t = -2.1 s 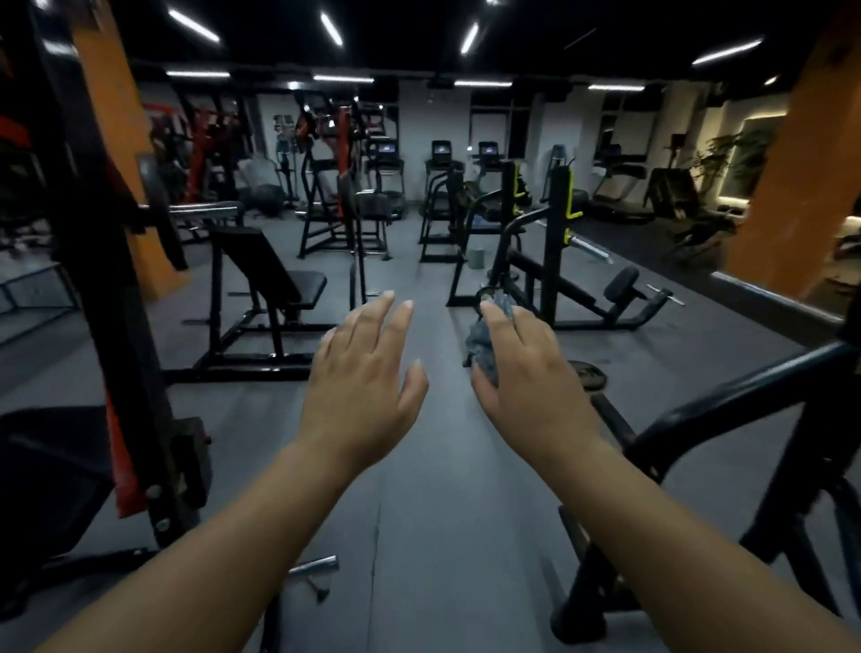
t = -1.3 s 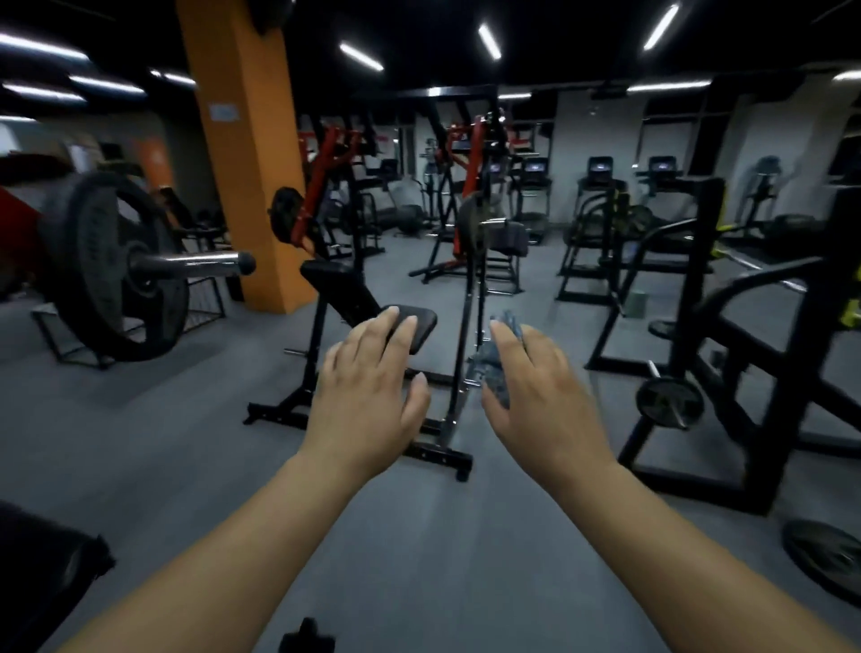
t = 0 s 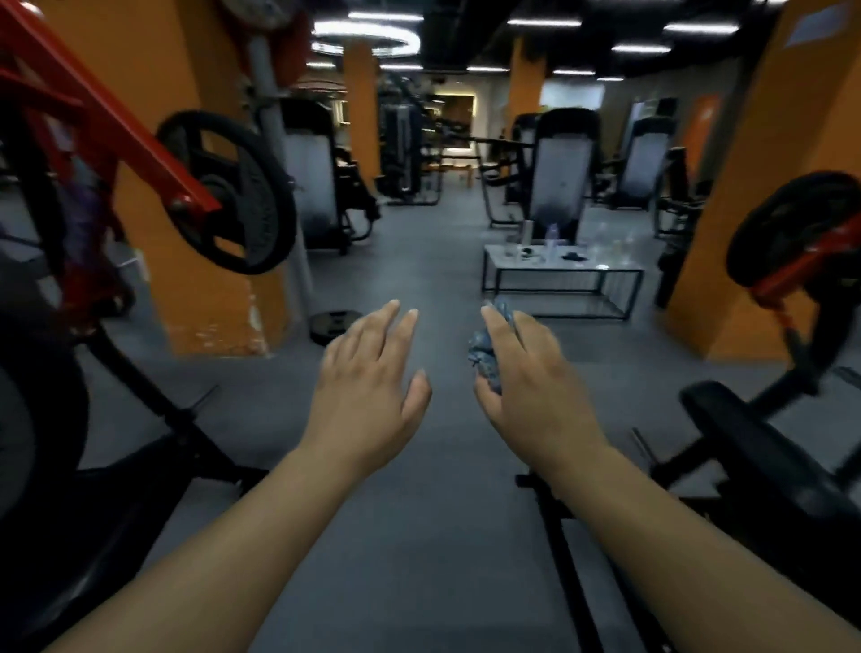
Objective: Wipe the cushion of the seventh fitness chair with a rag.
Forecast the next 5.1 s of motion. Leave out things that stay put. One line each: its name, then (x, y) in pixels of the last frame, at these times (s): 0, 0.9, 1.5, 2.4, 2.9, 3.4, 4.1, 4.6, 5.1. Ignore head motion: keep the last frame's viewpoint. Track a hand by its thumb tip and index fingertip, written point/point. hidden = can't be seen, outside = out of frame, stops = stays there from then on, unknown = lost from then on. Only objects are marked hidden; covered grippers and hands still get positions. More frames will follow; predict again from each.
blue-gray rag: (486, 349) (199, 253) outside outside outside outside outside outside outside
left hand: (421, 371)/(408, 314) (187, 259)/(137, 241) outside outside outside outside outside outside outside
right hand: (478, 388)/(491, 318) (210, 276)/(185, 230) outside outside outside outside outside outside outside

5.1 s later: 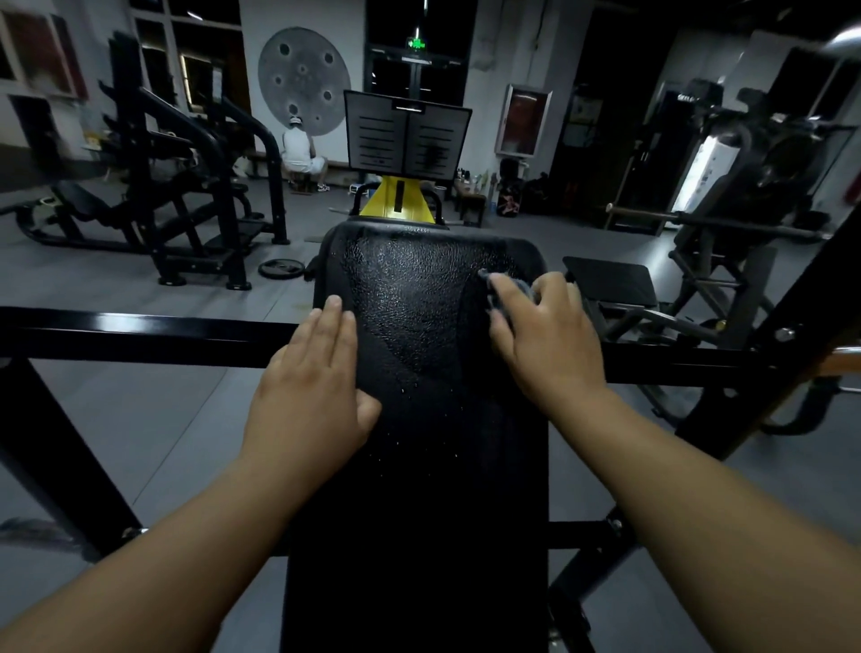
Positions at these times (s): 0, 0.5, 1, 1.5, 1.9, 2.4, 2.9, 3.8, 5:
blue-gray rag: (509, 292) (521, 285) (506, 264) (423, 440) (464, 460) (480, 418) (439, 445) (294, 395) (307, 308)
left hand: (358, 392)/(338, 328) (361, 392)/(340, 321) (418, 379)/(408, 310) (377, 451)/(375, 374) (371, 482)/(374, 402) (374, 486)/(376, 404) (344, 486)/(342, 399) (318, 496)/(291, 409) (314, 462)/(280, 366)
right hand: (498, 310)/(502, 275) (540, 311)/(530, 271) (530, 274)/(522, 242) (454, 456)/(440, 433) (481, 466)/(465, 450) (466, 450)/(471, 425) (459, 461)/(437, 443) (330, 432)/(317, 410) (330, 312)/(334, 307)

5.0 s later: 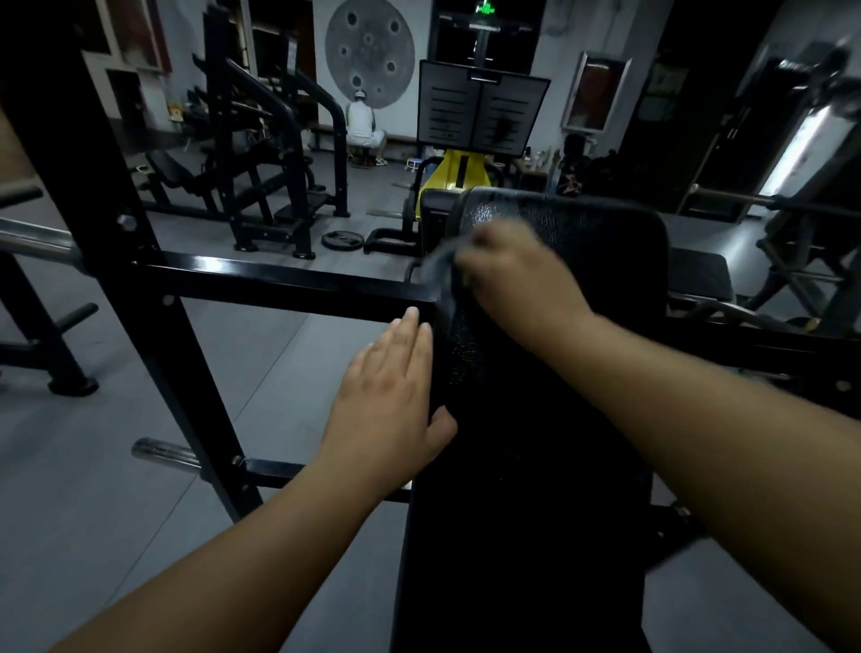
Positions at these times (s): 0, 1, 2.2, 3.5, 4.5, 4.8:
blue-gray rag: (444, 267) (450, 472) (601, 465) (570, 534) (443, 614) (410, 574)
left hand: (451, 401)/(423, 316) (446, 496)/(427, 411) (518, 542)/(495, 446) outside/(458, 581) outside/(380, 597) outside/(394, 613)
right hand: (467, 270)/(466, 267) (468, 494)/(467, 483) (612, 488)/(611, 476) (594, 561)/(570, 532) (482, 644)/(452, 606) outside/(420, 576)

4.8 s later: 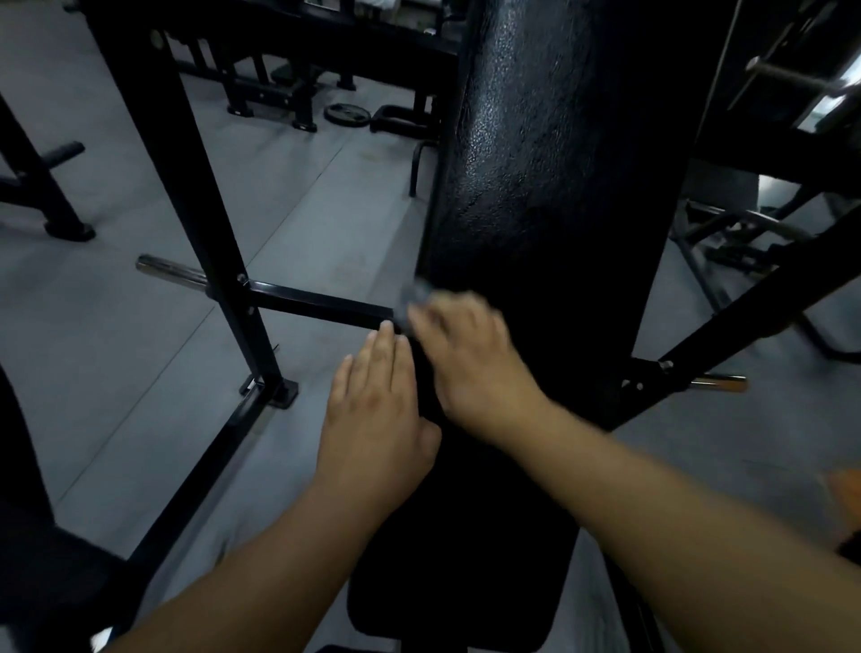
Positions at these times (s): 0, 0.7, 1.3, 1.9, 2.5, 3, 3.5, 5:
blue-gray rag: (414, 303) (445, 361) (531, 456) (496, 454) (435, 483) (426, 417) (493, 450) (395, 576)
left hand: (425, 408)/(399, 321) (411, 454)/(417, 363) (417, 483)/(445, 403) (434, 533)/(448, 446) (384, 602)/(395, 511) (366, 599)/(369, 514) (434, 601)/(427, 521) outside/(361, 635)
right hand: (441, 366)/(424, 309) (457, 420)/(453, 370) (561, 473)/(541, 446) (509, 489)/(510, 447) (456, 499)/(436, 466) (442, 444)/(433, 400) (518, 475)/(501, 428) (449, 598)/(411, 567)

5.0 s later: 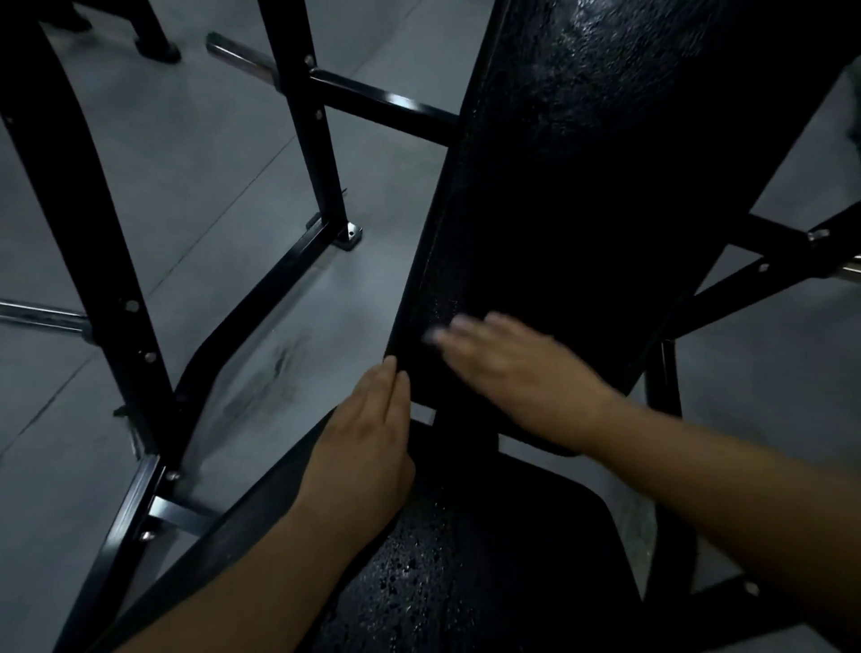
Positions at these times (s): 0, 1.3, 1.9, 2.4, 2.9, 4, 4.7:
blue-gray rag: (439, 335) (497, 404) (493, 438) (571, 522) (562, 595) outside (437, 502)
left hand: (387, 470)/(395, 385) (398, 452)/(405, 376) (427, 480)/(424, 446) (489, 543)/(490, 486) (478, 590)/(464, 512) (445, 601)/(447, 524) (405, 580)/(409, 512)
right hand: (496, 365)/(458, 335) (527, 406)/(499, 374) (518, 452)/(514, 443) (577, 554)/(573, 522) (577, 615)/(557, 560) outside/(542, 647) (438, 517)/(456, 486)

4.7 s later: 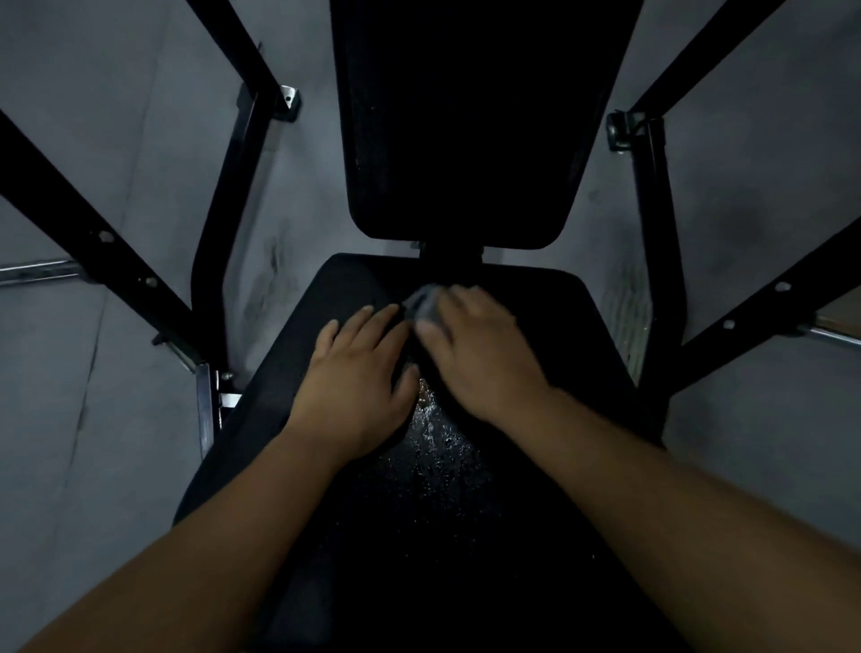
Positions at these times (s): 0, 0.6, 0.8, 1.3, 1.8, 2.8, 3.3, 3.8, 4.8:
blue-gray rag: (426, 308) (426, 350) (437, 268) (357, 307) (342, 311) (309, 330) (260, 474) (285, 534) (385, 576)
left hand: (412, 363)/(407, 323) (379, 362)/(378, 323) (379, 360)/(376, 317) (353, 382)/(348, 334) (326, 415)/(320, 370) (266, 458)/(272, 410) (217, 472)/(233, 421) (227, 607)/(205, 505) (366, 624)/(366, 514)
right hand: (427, 315)/(442, 295) (443, 385)/(427, 356) (448, 289)/(440, 290) (375, 334)/(362, 315) (366, 332)/(354, 311) (315, 361)/(305, 337) (270, 539)/(255, 500) (309, 573)/(297, 519) (403, 652)/(374, 546)

